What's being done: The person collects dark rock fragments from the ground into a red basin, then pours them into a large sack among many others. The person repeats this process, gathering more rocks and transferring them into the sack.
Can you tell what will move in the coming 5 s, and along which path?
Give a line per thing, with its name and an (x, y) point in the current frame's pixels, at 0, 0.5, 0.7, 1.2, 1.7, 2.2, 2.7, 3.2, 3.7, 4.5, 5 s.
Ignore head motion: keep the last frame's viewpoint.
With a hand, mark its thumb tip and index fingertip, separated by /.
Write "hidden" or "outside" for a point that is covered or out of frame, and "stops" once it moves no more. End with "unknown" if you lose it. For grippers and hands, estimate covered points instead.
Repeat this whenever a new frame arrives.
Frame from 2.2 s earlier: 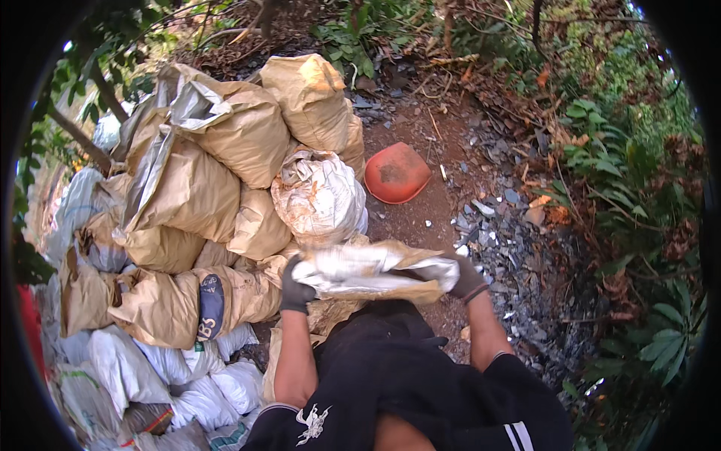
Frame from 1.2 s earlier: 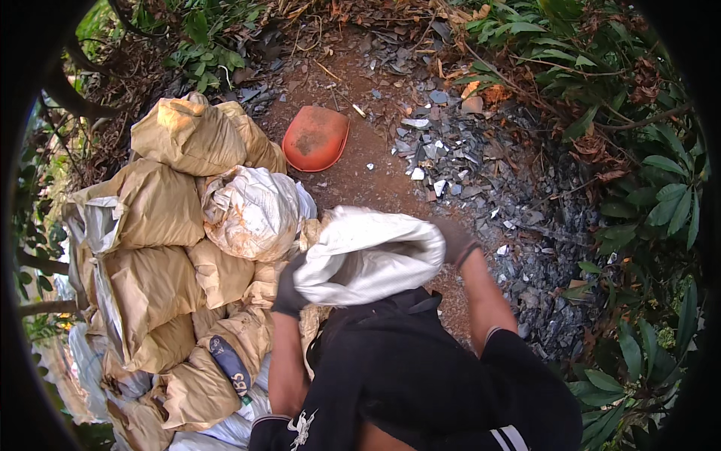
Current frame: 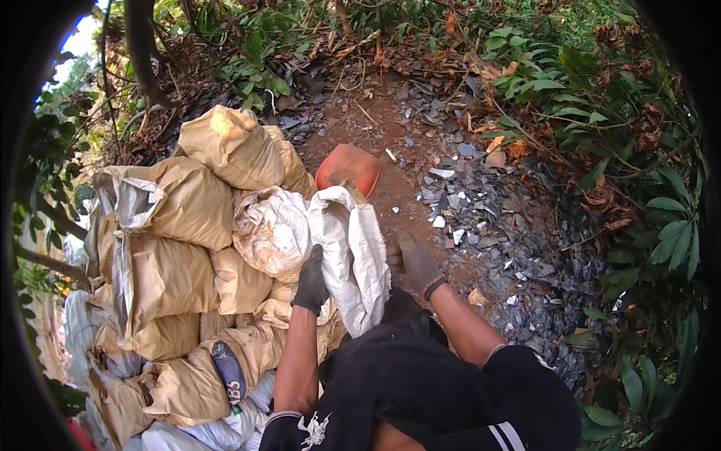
tan sack with white lining: (351, 259) (348, 278) (354, 279) (346, 277) (345, 261) (377, 259) (370, 260) (349, 262) (358, 270) (396, 247) (381, 193)
left hand: (323, 246)/(342, 242) (261, 280)/(275, 269) (299, 305)/(292, 286) (304, 268)/(291, 250) (338, 283)/(337, 276) (353, 266)/(340, 255) (355, 256)/(357, 251) (316, 277)/(329, 266) (303, 305)/(300, 308) (359, 240)/(360, 241) (378, 176)/(359, 164)
right hand: (395, 241)/(388, 242) (408, 258)/(405, 245) (400, 253)/(393, 242) (369, 253)/(362, 240) (377, 237)/(370, 232) (382, 220)/(375, 215) (400, 225)/(399, 232) (353, 227)/(371, 216) (400, 210)/(399, 209) (438, 193)/(435, 198) (419, 177)/(451, 141)

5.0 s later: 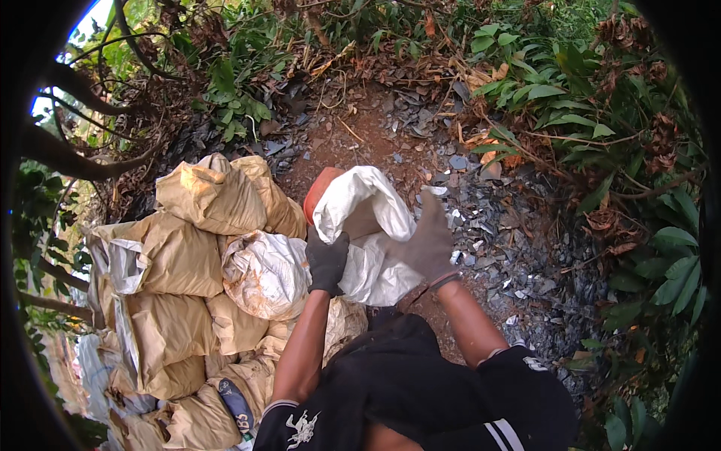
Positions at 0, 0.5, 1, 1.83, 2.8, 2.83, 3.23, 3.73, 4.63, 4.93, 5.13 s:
tan sack with white lining: (363, 231) (376, 248) (370, 301) (389, 221) (430, 181) stops
red plastic scoop basin: (322, 192) (322, 192) (322, 192) (322, 192) (322, 192) (322, 192) (336, 196) (329, 171) (311, 180) (313, 185) (315, 187)
left hand: (347, 234)/(327, 220) (341, 278)/(319, 254) (307, 314)/(298, 298) (346, 204)/(330, 180) (319, 239)/(325, 241) (317, 234)/(323, 235) (321, 213)/(320, 214) (353, 174)/(349, 172) (313, 186)/(296, 187) (314, 205)/(310, 218) (320, 208)/(316, 218)
right hand: (389, 236)/(424, 190) (438, 209)/(445, 190) (431, 308)/(429, 304) (434, 220)/(439, 204) (416, 235)/(421, 229) (416, 234)/(421, 229) (406, 216)/(410, 212) (363, 162)/(367, 160) (336, 176)/(338, 179) stops

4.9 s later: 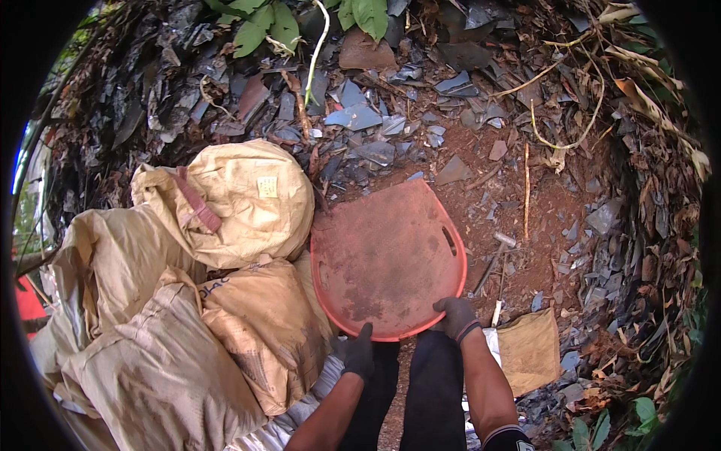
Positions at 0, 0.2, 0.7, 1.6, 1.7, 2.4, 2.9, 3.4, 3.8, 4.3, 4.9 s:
red plastic scoop basin: (386, 260) (387, 265) (387, 263) (381, 268) (383, 266) (388, 263) (391, 257) (396, 255) (396, 250) (405, 250) (402, 254)
small metal hand rake with pale handle: (501, 288) (501, 288) (503, 305) (525, 282) (520, 268) (417, 201) (503, 129) (453, 141) (440, 168) (357, 100) (374, 197)
bunch of dark rock fragments: (365, 142) (365, 142) (365, 142) (365, 142) (365, 142) (365, 142) (365, 142) (365, 142) (368, 144) (360, 152) (359, 171)
left hand: (366, 326)/(348, 321) (372, 328)/(359, 322) (359, 328)/(344, 327) (357, 328)/(335, 323) (359, 325)/(335, 321) (365, 323)/(348, 324) (368, 320)/(349, 317) (378, 319)/(356, 320) (382, 307)/(356, 303) (386, 302)/(373, 295) (383, 299)/(364, 296)
right hand: (437, 303)/(435, 297) (441, 307)/(436, 300) (503, 312)/(507, 317) (511, 312)/(509, 317) (508, 294)/(502, 301) (409, 217)/(400, 231) (476, 137)/(472, 147) (451, 132)/(448, 141) (412, 196)/(413, 206) (363, 125)/(380, 125) (394, 238)/(407, 224)

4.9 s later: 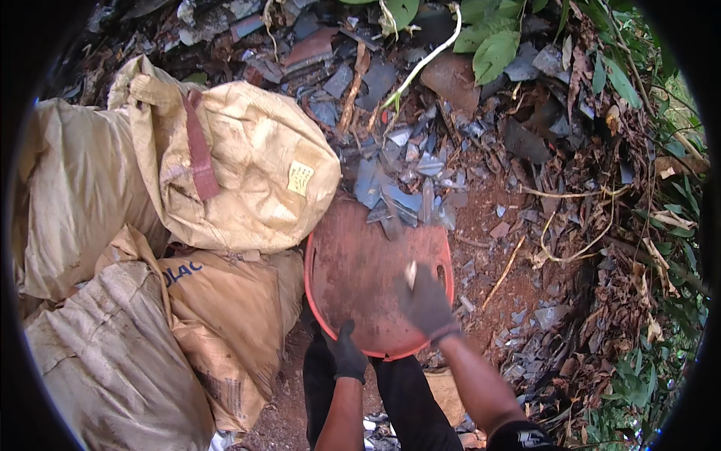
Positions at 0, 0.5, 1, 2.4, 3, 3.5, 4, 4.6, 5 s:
small metal hand rake with pale handle: (398, 229) (400, 195) (412, 256) (429, 168) (421, 130) (415, 272) (436, 192) (418, 228) (419, 170)
bunch of dark rock fragments: (392, 192) (404, 206) (383, 237) (392, 242) (388, 242) (392, 246) (377, 247) (383, 235) (367, 251)
left hand: (352, 324)/(328, 309) (341, 321)/(337, 311) (344, 328)/(330, 317) (330, 332)/(327, 328) (331, 325)/(319, 318) (335, 324)/(325, 319) (336, 324)/(322, 319) (339, 323)/(325, 318) (335, 328)/(322, 322)
right hand: (402, 280)/(416, 270) (403, 244)/(414, 238) (404, 314)/(418, 310) (452, 214)/(461, 213) (429, 186)/(442, 178) (422, 332)/(436, 323) (390, 247)/(402, 238) (390, 284)/(395, 284) (411, 226)/(427, 221)

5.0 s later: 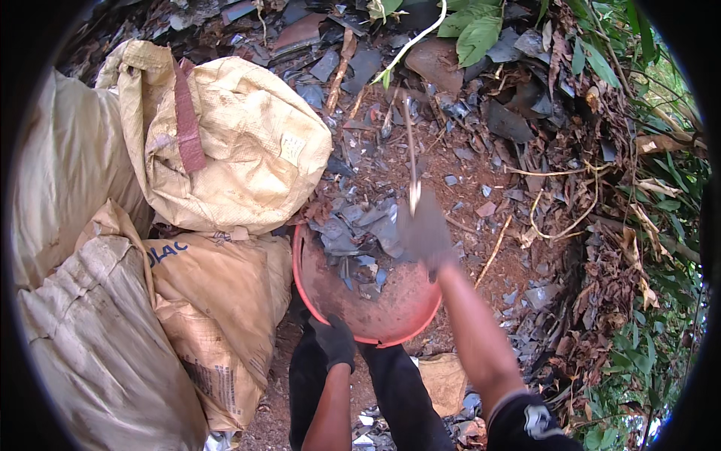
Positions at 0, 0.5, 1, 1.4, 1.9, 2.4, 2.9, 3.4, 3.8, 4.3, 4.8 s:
small metal hand rake with pale handle: (411, 149) (395, 238) (342, 76) (378, 150) (385, 172) (350, 133) (365, 173) (364, 175) (397, 199) (352, 210) (434, 175)
bunch of dark rock fragments: (360, 231) (373, 234) (375, 238) (371, 231) (382, 230) (394, 234) (397, 231) (402, 236) (398, 233) (394, 236) (375, 240)
left hand: (328, 315)/(315, 311) (333, 313)/(317, 309) (332, 316)/(315, 307) (327, 318)/(310, 309) (326, 316)/(316, 308) (324, 318)/(310, 309) (326, 318)/(313, 308) (330, 318)/(317, 306) (324, 317)/(314, 307) (310, 311)/(312, 308) (327, 316)/(319, 304)
right hand: (405, 204)/(420, 199) (402, 295)/(413, 287) (374, 123)/(379, 119) (410, 199)/(412, 192) (396, 226)/(402, 223) (367, 184)/(370, 183) (371, 232)/(376, 226) (365, 230)/(369, 228) (389, 261)/(401, 249) (355, 277)/(362, 269) (414, 224)/(421, 220)

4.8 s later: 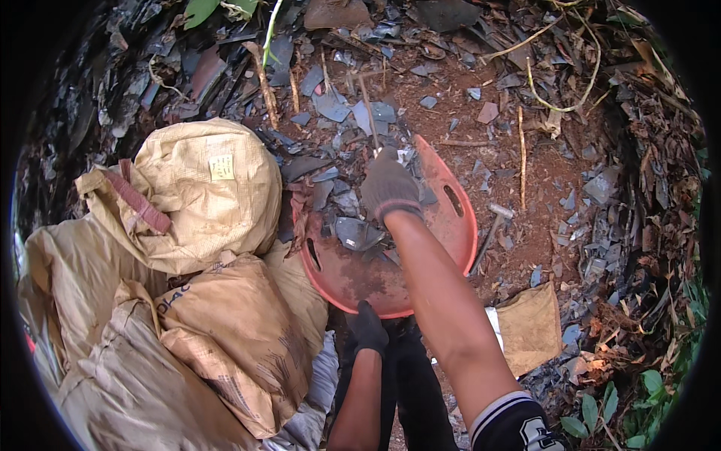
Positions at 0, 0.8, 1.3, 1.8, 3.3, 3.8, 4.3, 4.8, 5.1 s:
small metal hand rake with pale handle: (370, 115) (325, 96) (326, 151) (352, 196) (320, 118) (366, 199) (423, 69) (387, 39) (396, 41)
bunch of dark rock fragments: (351, 212) (350, 211) (326, 211) (356, 207) (344, 227) (356, 226) (361, 227) (370, 225) (369, 223)
right hand: (380, 174)/(389, 165) (345, 146)/(352, 135) (357, 216)/(365, 203) (373, 254)/(381, 243) (370, 156)/(373, 140) (403, 261)/(409, 248) (419, 150)/(431, 150) (379, 100)/(379, 98) (385, 97)/(387, 99)

